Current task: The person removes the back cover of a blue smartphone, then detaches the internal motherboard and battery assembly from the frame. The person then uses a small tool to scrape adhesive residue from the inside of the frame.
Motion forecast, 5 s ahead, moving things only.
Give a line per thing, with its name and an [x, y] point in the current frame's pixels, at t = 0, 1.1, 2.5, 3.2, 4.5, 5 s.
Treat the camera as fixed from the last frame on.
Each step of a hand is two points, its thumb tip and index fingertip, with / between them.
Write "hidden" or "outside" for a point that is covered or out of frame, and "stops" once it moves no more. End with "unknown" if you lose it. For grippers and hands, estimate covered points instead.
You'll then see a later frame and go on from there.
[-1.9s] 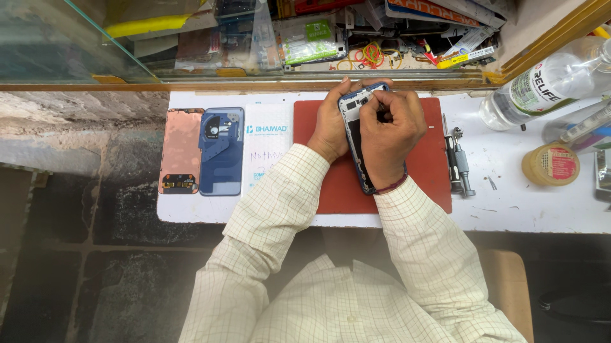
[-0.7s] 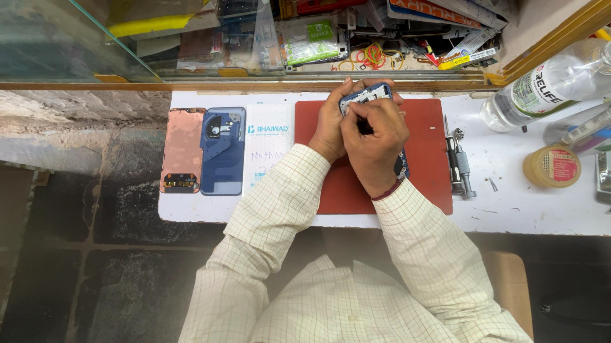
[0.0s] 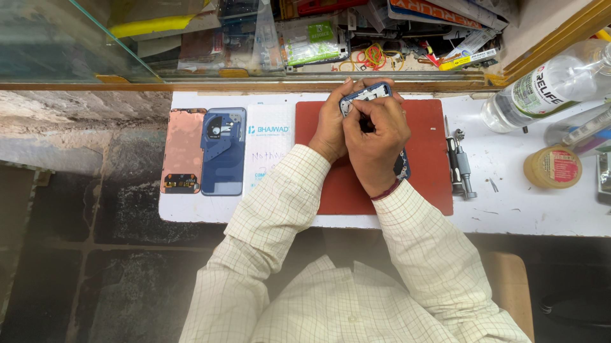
blue smartphone frame with black and silver interior: [375, 136] [376, 136] [376, 139] [396, 142] [370, 149] [372, 150]
small thin scraping tool: [351, 105] [345, 108] hidden hidden [330, 143] [331, 142]
left hand: [349, 79]/[387, 82] [348, 78]/[388, 84] [348, 69]/[397, 82] [362, 115]/[358, 114] [341, 160]/[339, 145] [341, 162]/[340, 148]
right hand: [353, 108]/[357, 104] [348, 112]/[350, 107] [379, 148]/[379, 141] [434, 121]/[435, 113] [334, 144]/[334, 138] [334, 144]/[333, 138]

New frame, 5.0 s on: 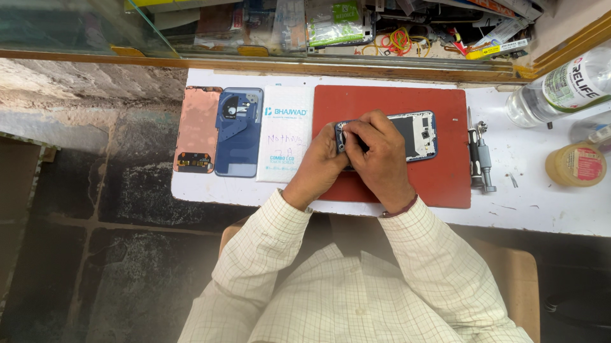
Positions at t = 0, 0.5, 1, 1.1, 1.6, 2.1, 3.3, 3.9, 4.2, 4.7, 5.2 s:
small thin scraping tool: [345, 130] [344, 129] hidden hidden hidden [374, 138] [343, 125] [342, 130] [345, 125] [348, 125] [365, 123]
right hand: [348, 131]/[348, 126] [349, 131]/[348, 125] [385, 191]/[389, 182] [393, 241]/[399, 232] [346, 236]/[347, 228] [376, 147]/[379, 140] [348, 128]/[349, 123] [346, 132]/[347, 127] [350, 126]/[351, 122] [352, 128]/[354, 125] [367, 126]/[368, 122]

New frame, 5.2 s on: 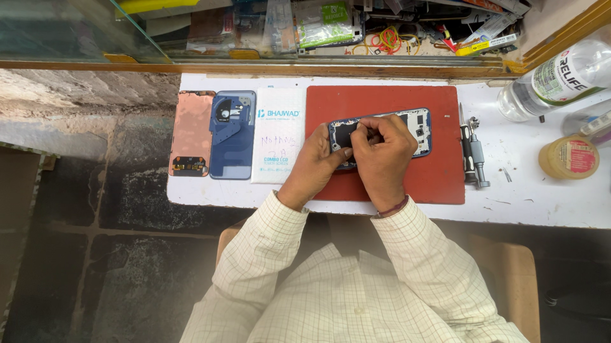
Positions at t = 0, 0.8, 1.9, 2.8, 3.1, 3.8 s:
small thin scraping tool: [359, 123] [346, 127] [336, 130] [364, 126] [370, 126] [362, 128]
right hand: [361, 125]/[362, 122] [349, 129]/[351, 126] [337, 131]/[339, 129] [365, 129]/[368, 129] [370, 130]/[372, 129] [362, 132]/[364, 131]

